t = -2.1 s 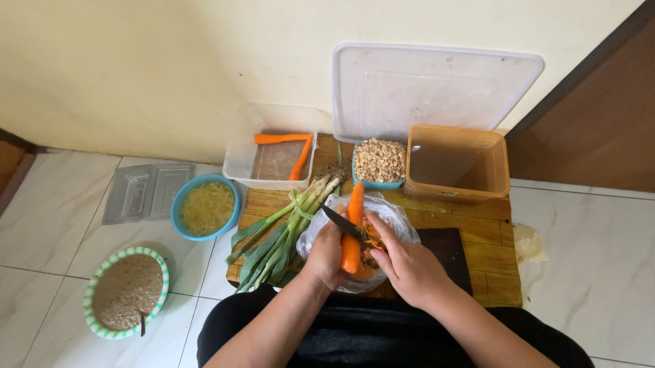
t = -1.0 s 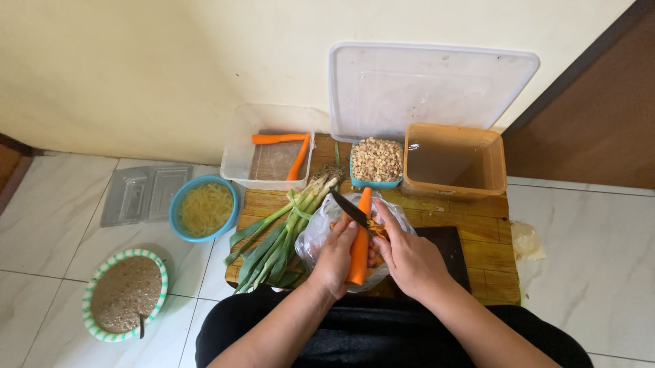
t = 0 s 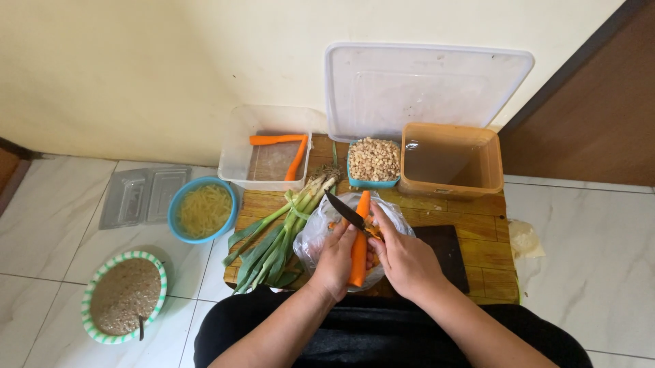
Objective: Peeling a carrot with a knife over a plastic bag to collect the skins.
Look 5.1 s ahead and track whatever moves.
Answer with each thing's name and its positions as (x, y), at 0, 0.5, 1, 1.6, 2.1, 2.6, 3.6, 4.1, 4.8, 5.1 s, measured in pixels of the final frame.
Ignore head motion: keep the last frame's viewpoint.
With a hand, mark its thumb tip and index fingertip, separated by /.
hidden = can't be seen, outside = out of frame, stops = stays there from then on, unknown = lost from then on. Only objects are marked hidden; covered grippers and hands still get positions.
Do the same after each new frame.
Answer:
large orange carrot: (360, 238) (361, 240) (365, 244) (371, 252) (369, 248) (371, 242) (348, 231) (349, 225) (340, 223) (339, 221)
black kitchen knife: (356, 220) (360, 216) (366, 213) (380, 197) (374, 206) (373, 204) (341, 249) (342, 263) (342, 257) (342, 255)
left hand: (354, 223)/(368, 215) (357, 226)/(362, 214) (358, 229)/(372, 222) (365, 235)/(377, 238) (366, 237)/(374, 225) (373, 236)/(376, 231) (342, 214)/(351, 223) (341, 214)/(347, 221) (330, 206)/(344, 209) (330, 207)/(344, 209)
right hand: (372, 242)/(374, 203) (374, 236)/(374, 195) (377, 228)/(380, 193) (388, 213)/(384, 210) (384, 221)/(381, 202) (382, 216)/(380, 195) (359, 270)/(357, 224) (362, 285)/(359, 245) (363, 279)/(353, 239) (360, 277)/(354, 239)

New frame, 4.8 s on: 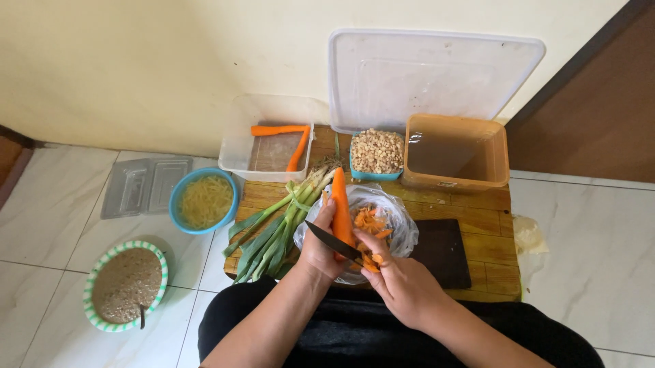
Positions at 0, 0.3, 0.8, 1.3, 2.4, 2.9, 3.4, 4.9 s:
large orange carrot: (342, 215) (341, 213) (340, 214) (352, 225) (359, 229) (367, 237) stops
black kitchen knife: (344, 249) (343, 247) (344, 243) (351, 222) (359, 218) (375, 204) (371, 205) (366, 216)
left hand: (331, 198)/(346, 201) (332, 199)/(346, 201) (330, 198)/(346, 196) (344, 209)/(367, 210) (353, 212)/(371, 210) (362, 220)/(369, 216) stops
right hand: (365, 272)/(355, 231) (362, 270)/(356, 232) (365, 265)/(355, 223) (372, 249)/(363, 216) (374, 240)/(375, 198) (387, 223)/(388, 186) (382, 220)/(385, 182) (380, 235)/(379, 191)

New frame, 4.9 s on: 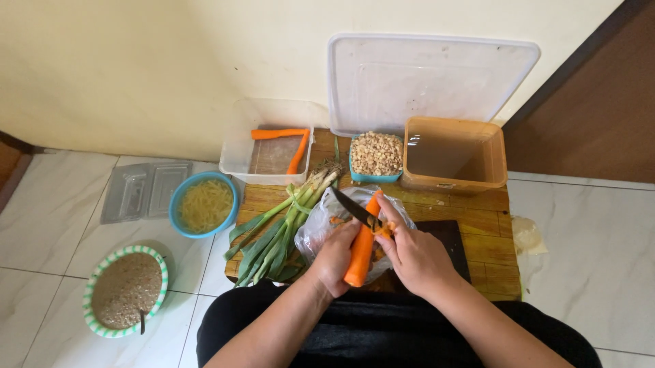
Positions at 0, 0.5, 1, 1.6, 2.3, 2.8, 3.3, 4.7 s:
large orange carrot: (364, 239) (368, 245) (371, 249) (355, 228) (346, 217) (344, 221) stops
black kitchen knife: (366, 218) (374, 203) (380, 196) (351, 229) (342, 251) (342, 246) (347, 231) (343, 242)
left hand: (359, 219)/(371, 222) (365, 221)/(373, 223) (372, 225)/(379, 230) (345, 208)/(368, 212) (332, 202)/(351, 212) (332, 206)/(355, 210) (329, 205)/(355, 205) (333, 211)/(353, 214)
right hand: (381, 237)/(379, 193) (388, 222)/(388, 186) (391, 215)/(388, 196) (369, 251)/(364, 208) (367, 273)/(357, 227) (367, 264)/(355, 221) (372, 254)/(363, 213) (368, 261)/(359, 219)

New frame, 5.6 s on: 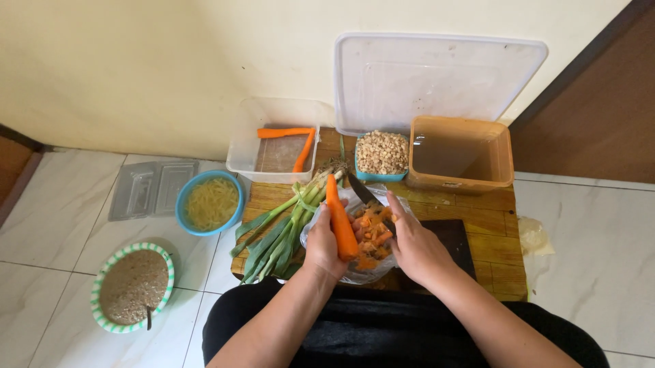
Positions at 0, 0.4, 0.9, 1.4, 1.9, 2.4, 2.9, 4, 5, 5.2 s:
large orange carrot: (341, 219) (370, 238) (350, 215) (366, 210) (358, 212) (361, 215) (367, 223) (388, 246) (370, 226) (365, 222)
black kitchen knife: (372, 202) (360, 217) (398, 253) (445, 292) (379, 252) (374, 243) (371, 238) (408, 191) (375, 227) (368, 236)
left hand: (322, 206)/(346, 203) (363, 216)/(386, 225) (338, 198)/(359, 206) (352, 199)/(375, 195) (345, 199)/(368, 193) (350, 202)/(374, 198) (357, 207)/(379, 204) (382, 229)/(395, 240) (363, 214)/(383, 211) (356, 212)/(373, 212)
right hand: (392, 245)/(388, 188) (389, 258)/(389, 195) (412, 287)/(414, 218) (430, 269)/(415, 230) (399, 273)/(388, 230) (391, 265)/(384, 220) (386, 259)/(382, 217) (417, 215)/(418, 195) (389, 249)/(393, 207) (384, 259)/(384, 212)

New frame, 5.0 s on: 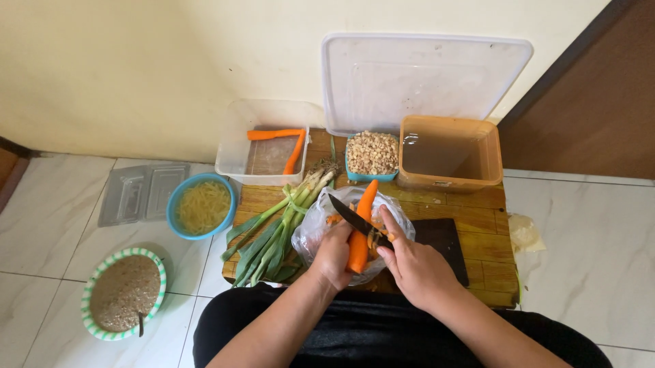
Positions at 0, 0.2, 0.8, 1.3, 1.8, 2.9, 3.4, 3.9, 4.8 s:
large orange carrot: (361, 227) (357, 223) (366, 235) (373, 246) (347, 219) (355, 222) (346, 211) (347, 213) (340, 206)
black kitchen knife: (366, 228) (359, 237) (367, 224) (389, 193) (351, 248) (357, 233) (350, 260) (346, 257) (348, 251)
left hand: (355, 215)/(374, 212) (347, 213)/(364, 213) (361, 222)/(380, 218) (367, 228)/(379, 232) (338, 208)/(362, 208) (345, 212)/(364, 216) (335, 204)/(352, 207) (337, 209)/(352, 213) (323, 200)/(343, 205)
right hand: (381, 250)/(384, 208) (376, 260)/(375, 213) (378, 247)/(382, 207) (401, 216)/(406, 183) (369, 273)/(368, 224) (374, 256)/(372, 211) (366, 282)/(360, 236) (365, 280)/(358, 237) (367, 273)/(361, 228)

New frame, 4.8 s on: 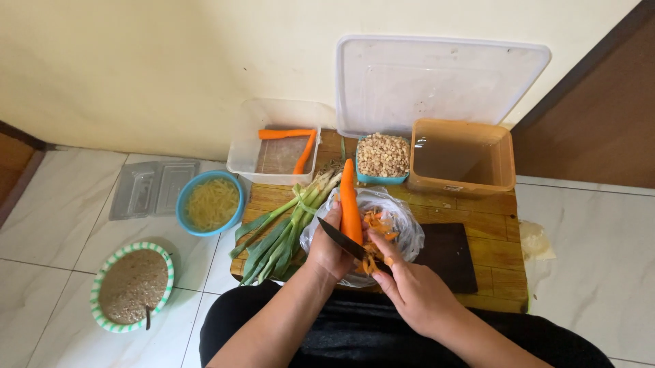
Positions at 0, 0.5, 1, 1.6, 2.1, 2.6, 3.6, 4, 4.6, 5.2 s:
large orange carrot: (350, 206) (372, 226) (373, 231) (376, 241) (371, 245) (368, 235) (340, 216) (352, 220) (358, 230) (370, 243)
black kitchen knife: (358, 251) (374, 224) (384, 205) (392, 190) (387, 193) (377, 201) (342, 267) (344, 262) (358, 231) (389, 187)
left hand: (333, 201)/(354, 205) (362, 215)/(381, 210) (362, 216)/(380, 227) (371, 224)/(380, 212) (379, 235)/(378, 209) (375, 238)/(370, 206) (329, 209)/(342, 197) (343, 215)/(356, 209) (352, 219)/(368, 205) (366, 229)/(372, 218)
right hand: (376, 274)/(371, 230) (385, 246)/(387, 206) (395, 226)/(398, 189) (402, 210)/(401, 180) (398, 216)/(394, 188) (390, 219)/(389, 189) (360, 290)/(356, 238) (364, 285)/(358, 239) (377, 254)/(373, 211) (400, 211)/(400, 177)

